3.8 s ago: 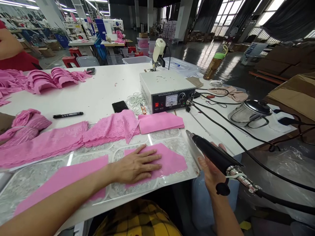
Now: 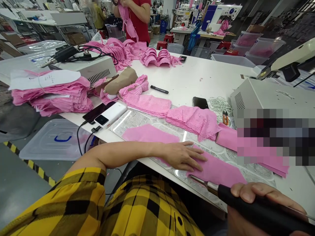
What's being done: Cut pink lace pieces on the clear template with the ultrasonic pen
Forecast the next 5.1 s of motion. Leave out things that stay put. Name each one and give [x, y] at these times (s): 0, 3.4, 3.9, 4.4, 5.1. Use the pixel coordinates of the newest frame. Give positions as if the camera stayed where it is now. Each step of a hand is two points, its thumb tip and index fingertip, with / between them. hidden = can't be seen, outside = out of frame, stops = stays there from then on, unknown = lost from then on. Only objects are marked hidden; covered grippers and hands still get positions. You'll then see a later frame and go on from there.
black ultrasonic pen: hidden hidden hidden [152, 139] [134, 131]
left hand: [193, 172]/[200, 172] [135, 139]/[143, 138] [130, 131]/[136, 131] [118, 135]/[129, 140] [119, 135]/[128, 140]

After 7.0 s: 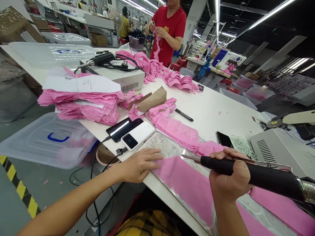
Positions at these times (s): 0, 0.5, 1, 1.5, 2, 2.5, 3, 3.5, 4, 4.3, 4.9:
black ultrasonic pen: [249, 173] [237, 170] [259, 174] outside outside outside outside outside outside outside [297, 212]
right hand: [236, 162]/[231, 156] [226, 158]/[223, 154] [243, 160]/[238, 154] [307, 213]/[293, 200] [302, 209]/[290, 196] [295, 205]/[287, 195] [310, 223]/[297, 208] [303, 221]/[294, 211] outside/[304, 226] outside/[300, 225] [277, 196]/[272, 188]

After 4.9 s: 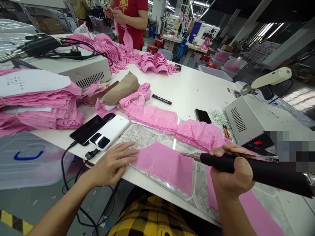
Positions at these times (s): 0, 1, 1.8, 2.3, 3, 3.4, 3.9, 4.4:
black ultrasonic pen: [251, 170] [224, 155] [197, 149] [192, 147] [180, 149] [178, 152] [176, 158] [172, 159]
left hand: [123, 162]/[140, 160] [123, 164]/[139, 161] [122, 170]/[136, 165] [121, 170]/[136, 165] [119, 171]/[133, 166] [114, 172]/[127, 169] [115, 174]/[127, 173] [116, 174]/[127, 173]
right hand: [236, 160]/[233, 153] [210, 146]/[207, 141] [185, 140]/[184, 136] [181, 141]/[179, 138] [170, 143]/[170, 140] [169, 145]/[170, 140] [161, 151]/[162, 145] [157, 152]/[157, 149]

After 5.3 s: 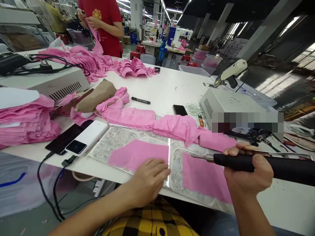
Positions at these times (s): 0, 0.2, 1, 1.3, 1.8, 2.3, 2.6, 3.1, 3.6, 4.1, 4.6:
black ultrasonic pen: [263, 166] [257, 162] [240, 156] [240, 158] [246, 163] [251, 166] [253, 166] [294, 175] [277, 171] [288, 173] [296, 180]
left hand: [163, 176]/[172, 172] [192, 183]/[192, 174] [194, 187]/[191, 170] [198, 197]/[192, 181] [195, 197]/[193, 185] [193, 199]/[193, 188] [193, 198]/[192, 187] [193, 182]/[195, 173] [192, 179]/[192, 165] [191, 177]/[190, 165] [190, 176]/[191, 165]
right hand: [255, 157]/[245, 150] [246, 154]/[238, 148] [230, 151]/[228, 147] [236, 154]/[231, 148] [239, 160]/[232, 153] [244, 162]/[233, 155] [246, 164]/[233, 158] [290, 169]/[279, 161] [261, 163]/[255, 157] [271, 163]/[263, 158] [279, 169]/[271, 165]

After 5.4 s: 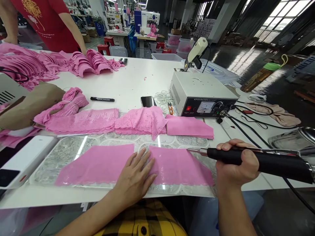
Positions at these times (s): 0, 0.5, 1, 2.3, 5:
black ultrasonic pen: [257, 161] [275, 167] [283, 178] [308, 192] hidden
pink lace piece: [178, 166] [178, 166] [178, 166] [178, 166] [125, 162]
left hand: [153, 172]/[155, 160] [152, 170]/[155, 159] [152, 170]/[155, 159] [152, 170]/[156, 158] [86, 155]/[88, 157]
right hand: [245, 153]/[237, 147] [260, 157]/[252, 151] [267, 169]/[257, 161] [288, 180]/[275, 171] unknown

